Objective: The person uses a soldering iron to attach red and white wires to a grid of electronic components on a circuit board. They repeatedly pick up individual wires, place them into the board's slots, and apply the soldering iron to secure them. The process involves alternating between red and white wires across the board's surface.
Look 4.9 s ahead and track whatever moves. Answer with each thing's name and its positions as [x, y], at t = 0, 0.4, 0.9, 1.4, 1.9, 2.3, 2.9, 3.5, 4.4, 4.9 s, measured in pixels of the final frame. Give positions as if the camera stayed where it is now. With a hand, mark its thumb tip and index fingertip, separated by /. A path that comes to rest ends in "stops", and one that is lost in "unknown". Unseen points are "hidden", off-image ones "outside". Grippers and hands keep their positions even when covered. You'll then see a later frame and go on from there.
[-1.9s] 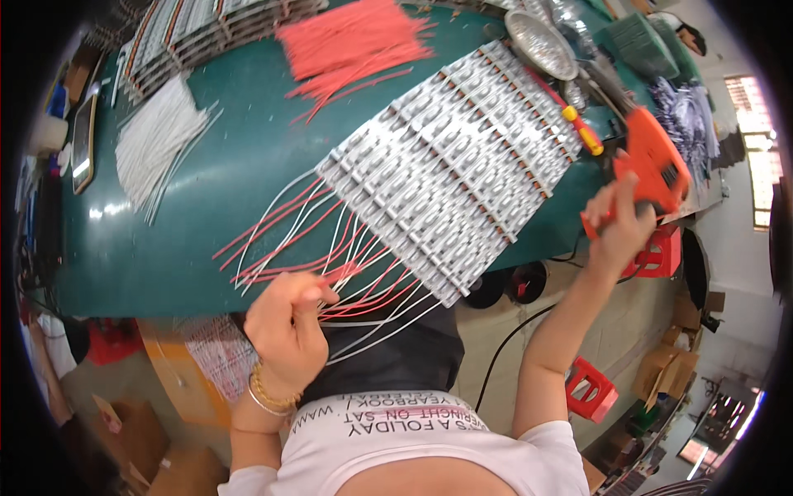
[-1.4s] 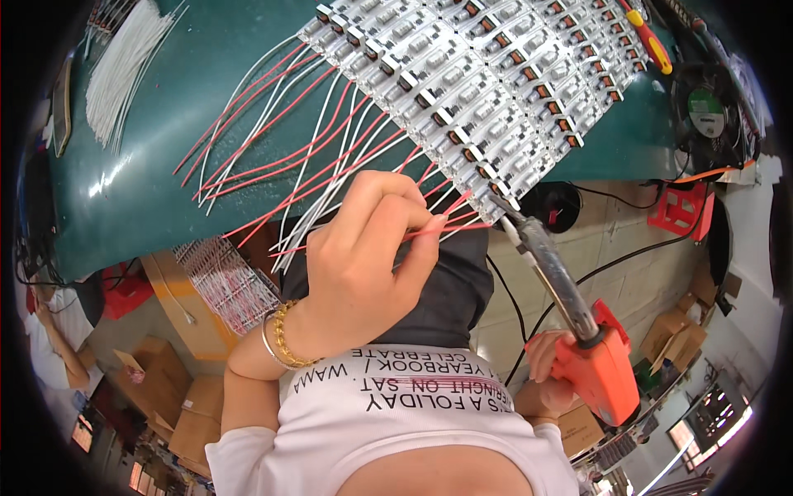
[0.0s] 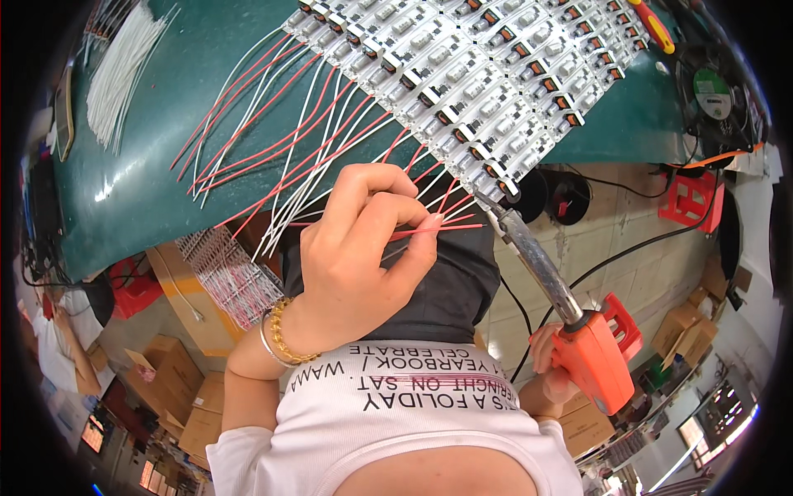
orange soldering gun: [579, 327] [582, 334] [571, 328] [590, 333] [577, 334] [580, 341] [589, 341] [593, 340] [646, 121] [600, 97]
single red wire: [396, 233] [397, 233] [397, 235] [395, 247] [398, 245] [398, 246] [407, 244] [405, 244] [256, 13] [306, 37]
left hand: [420, 221]/[416, 218] [420, 222]/[417, 219] [418, 223]/[415, 220] [423, 230]/[426, 218] [441, 230]/[438, 227] [442, 232]/[438, 227] [441, 236]/[441, 228] [443, 233]/[440, 226] outside [350, 6]/outside
right hand: [534, 388]/[538, 354] [534, 380]/[537, 359] [523, 386]/[530, 353] [552, 396]/[548, 340] [536, 391]/[538, 359] [540, 394]/[541, 365] [552, 407]/[552, 355] [551, 397]/[552, 359] [630, 222]/[631, 154] [609, 198]/[593, 138]

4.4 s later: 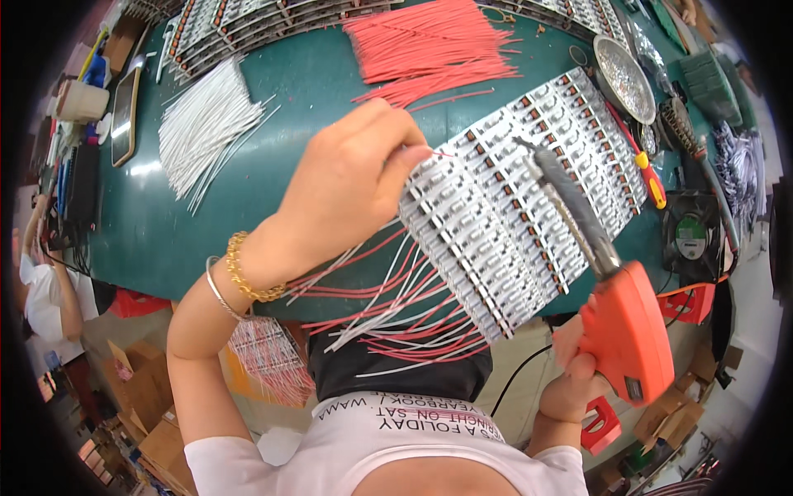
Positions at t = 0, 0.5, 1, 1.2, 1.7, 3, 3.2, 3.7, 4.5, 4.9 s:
orange soldering gun: [615, 283] [585, 264] [585, 273] [585, 274] [616, 279] [584, 272] [576, 278] [586, 283] [576, 292] [588, 306]
single red wire: [359, 161] [387, 178] [387, 180] [385, 180] [373, 179] stops
small bunch of red wires: hidden hidden hidden hidden [467, 88] [381, 202] [381, 202] [381, 201] [392, 198] [389, 196]
left hand: [416, 151]/[411, 148] [428, 172]/[420, 166] [426, 171]/[420, 166] [423, 173]/[418, 168] [462, 81]/[456, 64] [430, 197]/[412, 198] unknown
right hand: [580, 357]/[602, 300] [569, 343]/[576, 289] [549, 350]/[558, 309] [553, 358]/[562, 303] [589, 352]/[581, 287] [574, 339]/[563, 298] [551, 348]/[562, 311] [576, 355]/[569, 295] [560, 358]/[554, 321] [565, 369]/[566, 328]

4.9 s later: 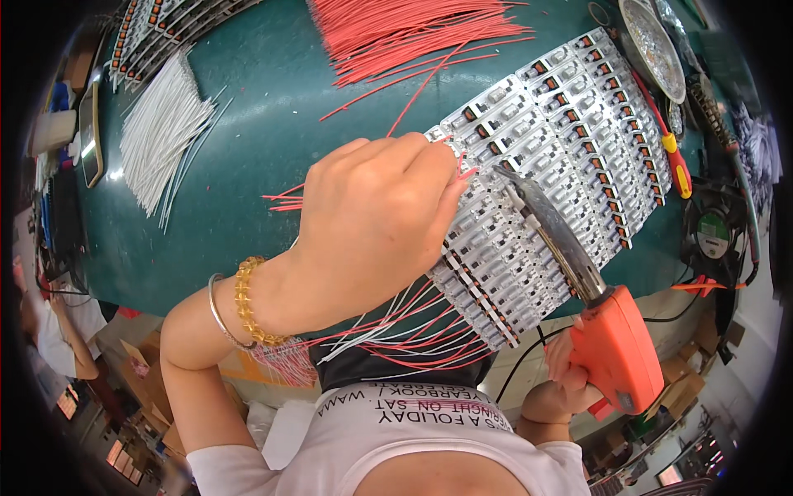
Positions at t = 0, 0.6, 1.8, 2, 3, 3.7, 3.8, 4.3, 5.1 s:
orange soldering gun: [602, 303] [615, 311] [599, 313] [601, 319] [599, 324] [599, 292] [600, 286] [600, 274] [602, 333]
small bunch of red wires: [369, 193] [397, 212] [395, 212] [396, 211] [396, 222] hidden hidden hidden hidden
bunch of red wires: hidden hidden hidden hidden hidden [443, 24] [442, 20] [390, 62] [403, 246]
left hand: [445, 182]/[429, 190] [464, 198]/[460, 199] [460, 193]/[459, 202] [464, 195]/[459, 206] [467, 211]/[464, 211] [442, 23]/[432, 19] [441, 17]/[431, 12] [386, 90]/[392, 76] [476, 238]/[463, 238]
right hand: [573, 373]/[577, 323] [590, 378]/[586, 312] [571, 379]/[574, 322] [587, 377]/[577, 320] [572, 392]/[555, 356] [568, 345]/[569, 328] [573, 343]/[577, 307] [575, 337]/[579, 295] [573, 401]/[576, 329]

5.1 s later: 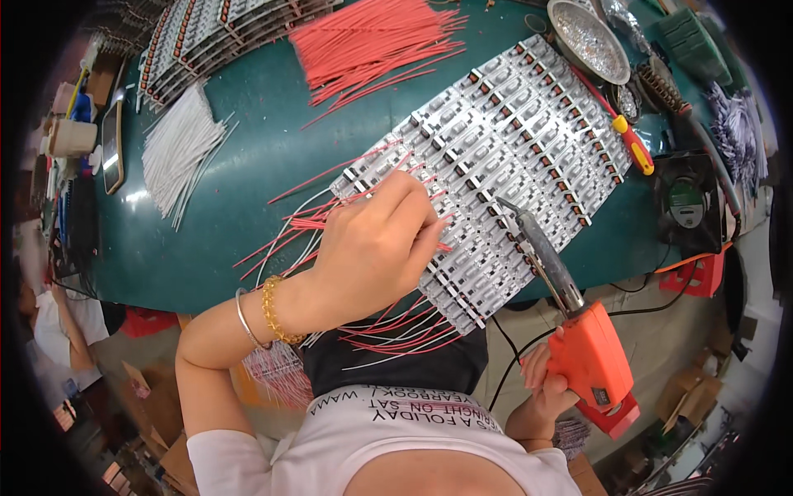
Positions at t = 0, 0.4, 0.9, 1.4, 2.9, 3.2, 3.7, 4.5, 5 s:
orange soldering gun: [580, 316] [561, 313] [561, 315] [571, 329] [571, 338] [564, 339] [575, 340] [565, 350] [571, 349]
bunch of red wires: [369, 234] [376, 234] [375, 234] [386, 242] [397, 248] [397, 249] [400, 249] [408, 259] [407, 259]
left hand: [433, 226]/[420, 225] [437, 218]/[431, 218] [437, 217]/[430, 219] [444, 230]/[445, 226] [460, 237]/[457, 235] [460, 237]/[459, 236] [460, 241]/[460, 239] [462, 250]/[462, 253] [462, 250]/[460, 255]
right hand: [556, 387]/[554, 318] [528, 380]/[525, 366] [527, 382]/[526, 350] [550, 390]/[538, 353] [549, 399]/[532, 381] [534, 395]/[532, 387] [551, 401]/[539, 376] [533, 402]/[532, 391] [539, 405]/[531, 385]

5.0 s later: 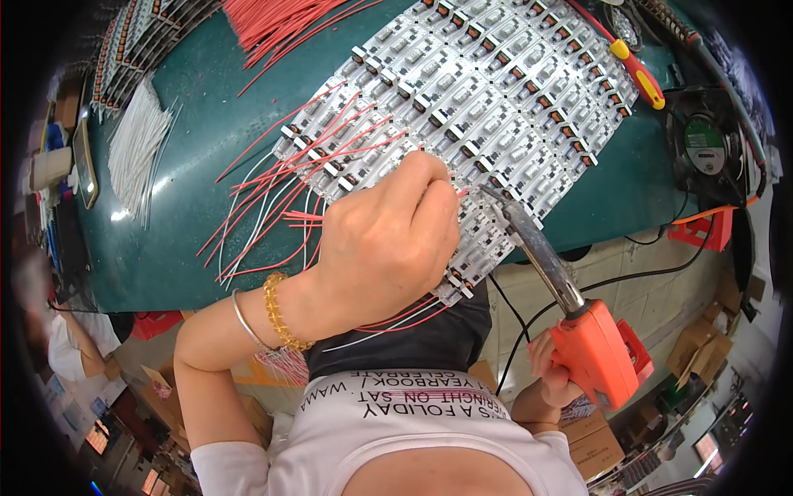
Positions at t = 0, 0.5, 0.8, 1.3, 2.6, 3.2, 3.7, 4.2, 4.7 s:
orange soldering gun: [581, 314] [572, 310] [570, 310] [584, 313] [583, 317] [708, 58] [736, 285] [683, 282] [684, 261]
bunch of red wires: [373, 221] [376, 219] [375, 218] [383, 215] [381, 238] hidden hidden hidden hidden
left hand: [440, 204]/[436, 210] [440, 201]/[436, 207] [439, 200]/[434, 206] [444, 206]/[445, 206] [445, 218]/[442, 222] [324, 188]/[315, 163] outside outside outside
right hand: [545, 381]/[538, 354] [536, 377]/[531, 360] [529, 369]/[529, 344] [550, 385]/[537, 345] [541, 368]/[537, 338] [686, 101]/[685, 121] [691, 321]/[707, 286] [639, 324]/[658, 270] [644, 308]/[652, 252]

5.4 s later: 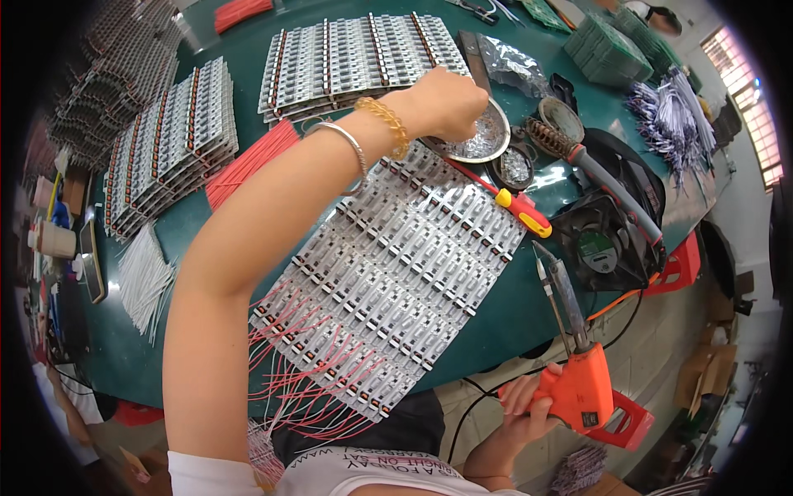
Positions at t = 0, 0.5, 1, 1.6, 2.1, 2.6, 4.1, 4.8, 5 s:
orange soldering gun: [584, 356] [594, 359] [604, 366] [597, 364] [604, 365] [590, 370] [543, 412] [514, 430] [512, 429]
thick bunch of red wires: [449, 107] [450, 97] [447, 66] [448, 93] [451, 77] [274, 136] [309, 393] [343, 389] [344, 390]
left hand: [456, 124]/[451, 115] [468, 114]/[466, 111] [471, 78]/[461, 71] [462, 101]/[457, 98] [471, 92]/[463, 85] [297, 145]/[292, 135] [337, 378]/[327, 378] [376, 370]/[373, 377] [377, 370]/[375, 376]
right hand: [545, 404]/[552, 358] [556, 404]/[562, 361] [562, 409]/[568, 367] [556, 410]/[563, 369] [562, 409]/[568, 369] [548, 413]/[557, 371] [506, 465]/[509, 411] [487, 478]/[488, 466] [481, 477]/[488, 460]

